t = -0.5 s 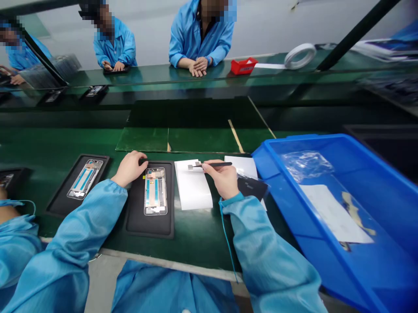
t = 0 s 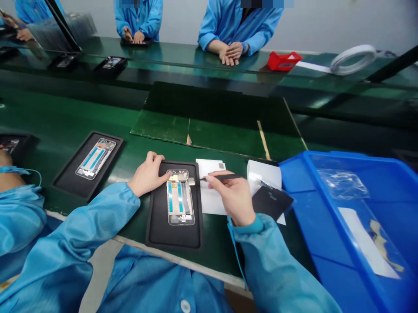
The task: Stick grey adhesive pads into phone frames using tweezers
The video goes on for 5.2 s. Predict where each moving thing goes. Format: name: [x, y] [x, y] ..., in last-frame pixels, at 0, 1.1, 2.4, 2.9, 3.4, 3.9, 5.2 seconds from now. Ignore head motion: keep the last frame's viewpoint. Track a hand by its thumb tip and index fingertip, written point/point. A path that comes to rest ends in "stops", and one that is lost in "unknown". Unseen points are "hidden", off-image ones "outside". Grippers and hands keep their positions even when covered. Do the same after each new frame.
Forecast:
black tweezers: [221, 177] [201, 183] stops
small grey adhesive pad: [192, 181] [179, 183] stops
left hand: [169, 172]/[164, 159] [169, 190]/[173, 172] [170, 187]/[173, 179] [172, 189]/[174, 184] [172, 191]/[176, 187] [173, 194]/[175, 189] [172, 195]/[173, 188]
right hand: [207, 175]/[209, 175] [187, 182]/[190, 182] [187, 183]/[190, 183] [187, 183]/[189, 183] [191, 180]/[194, 180] stops

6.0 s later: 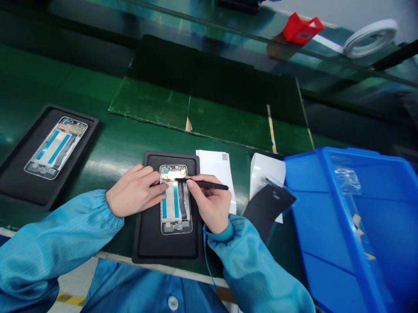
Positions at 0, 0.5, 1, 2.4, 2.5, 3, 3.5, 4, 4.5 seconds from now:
black tweezers: [206, 184] [206, 184] [209, 181] [215, 191] [215, 192] [205, 180] [206, 173] [203, 167] [196, 171]
black tray with phone frame: [169, 207] [169, 207] [169, 207] [33, 161] stops
left hand: [165, 195]/[166, 186] [165, 196]/[168, 188] [150, 176]/[134, 178] [187, 162]/[192, 153] [190, 162]/[195, 151] [193, 169]/[194, 166] [189, 165]/[196, 165] [195, 170]/[200, 167] [192, 170]/[194, 171]
right hand: [190, 180]/[191, 179] [190, 181]/[192, 179] [193, 177]/[195, 175] [202, 186]/[201, 178] [201, 185]/[200, 177] [200, 176]/[193, 171] [202, 174]/[200, 168] [202, 171]/[198, 166] [197, 173]/[196, 166]

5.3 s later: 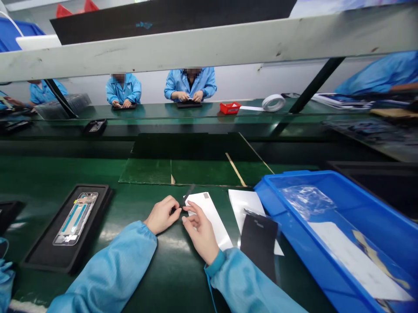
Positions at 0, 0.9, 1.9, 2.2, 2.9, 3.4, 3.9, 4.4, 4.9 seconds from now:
black tweezers: [185, 201] [188, 198] [184, 214] [184, 214] [190, 208] [192, 207] [223, 205] [216, 226] [227, 202]
black tray with phone frame: [189, 104] [189, 104] [189, 104] [189, 104] [189, 104] [201, 144] [170, 172] [158, 245] [159, 238]
left hand: [179, 208]/[178, 211] [177, 203]/[179, 206] [182, 215]/[184, 215] [181, 216]/[183, 216] [180, 161]/[178, 160] [180, 148]/[176, 150] [148, 160]/[147, 160] [170, 198]/[172, 193] [202, 228]/[201, 207]
right hand: [185, 216]/[188, 202] [183, 220]/[186, 202] [182, 216]/[182, 213] [181, 217]/[182, 213] [184, 214]/[184, 216] [185, 212]/[188, 217] [215, 207]/[212, 206] [212, 222]/[211, 229] [214, 201]/[218, 200]

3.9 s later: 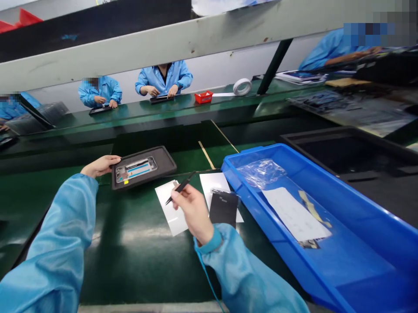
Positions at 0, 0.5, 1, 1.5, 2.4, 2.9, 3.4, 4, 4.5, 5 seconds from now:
black tweezers: [180, 188] [183, 208] [194, 186] [192, 187] [192, 187] [194, 186] [197, 191] [192, 196] [196, 193] [171, 201]
black tray with phone frame: [142, 168] [134, 234] [140, 229] [140, 229] [140, 229] [140, 229] [140, 229] [140, 229] [141, 226] [158, 239]
small grey adhesive pad: [175, 183] [175, 183] [175, 183] [175, 183] [176, 191] [176, 189] [176, 196] [171, 200] [175, 197] [150, 211]
left hand: [123, 161]/[123, 160] [146, 192]/[148, 186] [178, 212]/[176, 195] [179, 213]/[175, 194] [179, 213]/[175, 195] [179, 212]/[174, 195] [175, 205]/[175, 192] [171, 200]/[172, 202] [123, 196]/[123, 191] [133, 207]/[133, 199]
right hand: [172, 191]/[173, 191] [178, 205]/[181, 211] [183, 187]/[188, 186] [182, 188]/[186, 187] [181, 189]/[186, 187] [183, 188]/[187, 187] [183, 194]/[188, 192] [180, 199]/[184, 196] [183, 194]/[188, 194] [157, 204]/[165, 204]

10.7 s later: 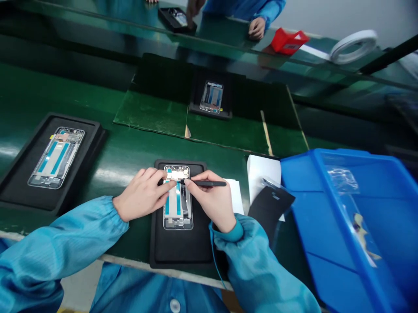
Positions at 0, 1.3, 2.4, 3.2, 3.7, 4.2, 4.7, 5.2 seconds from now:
black tweezers: [205, 183] [337, 278] [398, 297] [402, 300] [402, 300] [401, 299] outside [265, 216]
black adhesive sheet: hidden [281, 221] [323, 263] [319, 261] [317, 260] [316, 261] [286, 243] [286, 215]
left hand: [166, 191]/[174, 183] [287, 201]/[283, 184] [323, 235]/[317, 232] [325, 237]/[317, 234] [322, 235]/[315, 233] [325, 236]/[318, 235] [303, 221]/[295, 213] [179, 166]/[181, 162]
right hand: [187, 180]/[193, 183] [308, 255]/[310, 253] [351, 262]/[376, 270] [352, 261]/[377, 272] [349, 261]/[379, 274] [349, 260]/[376, 273] [354, 252]/[367, 257] [242, 207]/[248, 207]

